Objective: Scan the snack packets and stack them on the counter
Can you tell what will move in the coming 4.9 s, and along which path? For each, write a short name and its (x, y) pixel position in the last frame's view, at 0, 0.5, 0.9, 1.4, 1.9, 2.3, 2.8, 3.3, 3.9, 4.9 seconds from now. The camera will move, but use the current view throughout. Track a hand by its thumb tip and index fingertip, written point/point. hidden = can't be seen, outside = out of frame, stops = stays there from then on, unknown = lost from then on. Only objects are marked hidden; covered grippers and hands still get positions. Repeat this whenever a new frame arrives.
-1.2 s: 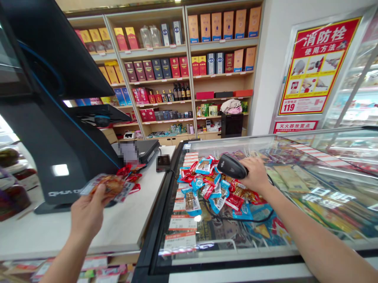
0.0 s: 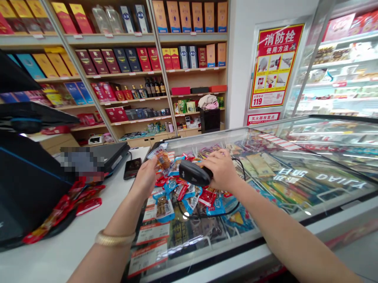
black handheld barcode scanner: (196, 174) (206, 159) (210, 156) (209, 159) (208, 160) (204, 164) (198, 168) (198, 168) (205, 162) (205, 166)
red snack packet: (43, 229) (43, 229) (43, 229) (53, 216) (46, 204) (138, 158) (160, 159) (165, 160) (157, 169) hidden
red snack packet: hidden hidden hidden hidden hidden (59, 212) (59, 212) (59, 212) (59, 212) (103, 178)
left hand: (159, 155)/(163, 157) (171, 155)/(172, 150) (177, 178)/(173, 160) (64, 220)/(54, 219) (46, 211)/(39, 215) (138, 167)/(134, 164) (165, 167)/(159, 168) (171, 167)/(163, 169) (165, 171)/(160, 163) unknown
right hand: (203, 174)/(199, 168) (208, 165)/(207, 158) (213, 163)/(213, 156) (211, 166)/(211, 159) (209, 167)/(210, 161) (205, 170)/(205, 162) (204, 175)/(200, 166) (203, 176)/(200, 166) (206, 170)/(206, 162) (206, 172)/(206, 164)

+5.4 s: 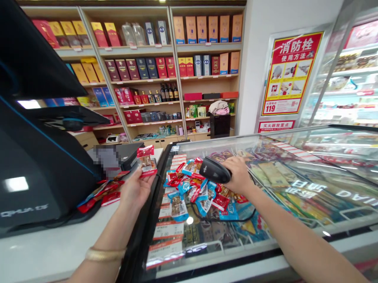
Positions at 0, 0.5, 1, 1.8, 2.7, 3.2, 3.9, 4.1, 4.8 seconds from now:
black handheld barcode scanner: (216, 171) (210, 174) (210, 171) (222, 163) (218, 168) (215, 170) (209, 176) (215, 167) (224, 160)
red snack packet: (146, 161) (178, 156) (184, 158) hidden hidden hidden hidden hidden hidden
blue snack packet: (92, 196) (92, 196) (92, 196) (92, 196) (94, 183) (153, 173) (180, 171) hidden hidden
left hand: (142, 170)/(144, 162) (181, 168)/(177, 159) (185, 170)/(182, 162) (144, 179)/(142, 168) (91, 190)/(96, 190) (155, 170)/(155, 167) (181, 176)/(183, 168) (183, 172)/(186, 166) (164, 177)/(165, 163)
right hand: (218, 178)/(216, 170) (215, 182)/(211, 172) (214, 180)/(212, 171) (221, 171)/(223, 164) (221, 175)/(219, 168) (218, 177)/(216, 169) (214, 183)/(211, 174) (217, 175)/(217, 166) (223, 168)/(225, 162)

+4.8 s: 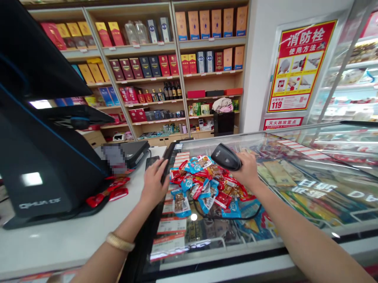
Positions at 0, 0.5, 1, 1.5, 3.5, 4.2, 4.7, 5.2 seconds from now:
black handheld barcode scanner: (227, 157) (224, 161) (223, 162) (218, 165) (222, 165) (215, 169) (213, 169) (221, 162)
red snack packet: (98, 198) (105, 196) (118, 179) (180, 157) hidden hidden hidden hidden
red snack packet: hidden hidden hidden (122, 186) (103, 181) (173, 160) (181, 161) (187, 164)
left hand: (167, 174)/(167, 160) (107, 201)/(107, 200) (108, 178)/(107, 183) (177, 155)/(174, 158) (103, 183)/(104, 183) (164, 163)/(162, 165) (172, 164)/(172, 165) (191, 166)/(186, 158)
right hand: (226, 166)/(228, 159) (224, 169)/(226, 163) (222, 169)/(224, 163) (221, 173)/(220, 164) (224, 171)/(223, 164) (220, 177)/(217, 167) (218, 178)/(215, 169) (221, 171)/(222, 162)

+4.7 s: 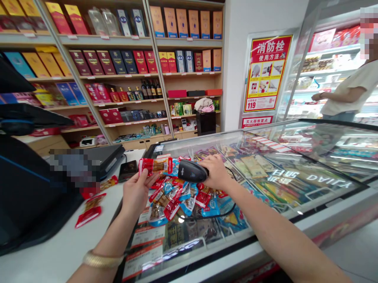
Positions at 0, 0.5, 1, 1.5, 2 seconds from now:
black handheld barcode scanner: (193, 171) (201, 163) (200, 164) (200, 166) (199, 167)
red snack packet: (156, 166) (165, 168) hidden hidden hidden
red snack packet: (90, 212) (90, 212) (93, 203) (85, 206) (118, 179)
left hand: (148, 169)/(148, 171) (171, 170)/(166, 161) (104, 206)/(96, 199) (86, 214)/(89, 213) (122, 184)/(117, 178)
right hand: (198, 179)/(196, 171) (201, 171)/(202, 163) (202, 172)/(202, 165) stops

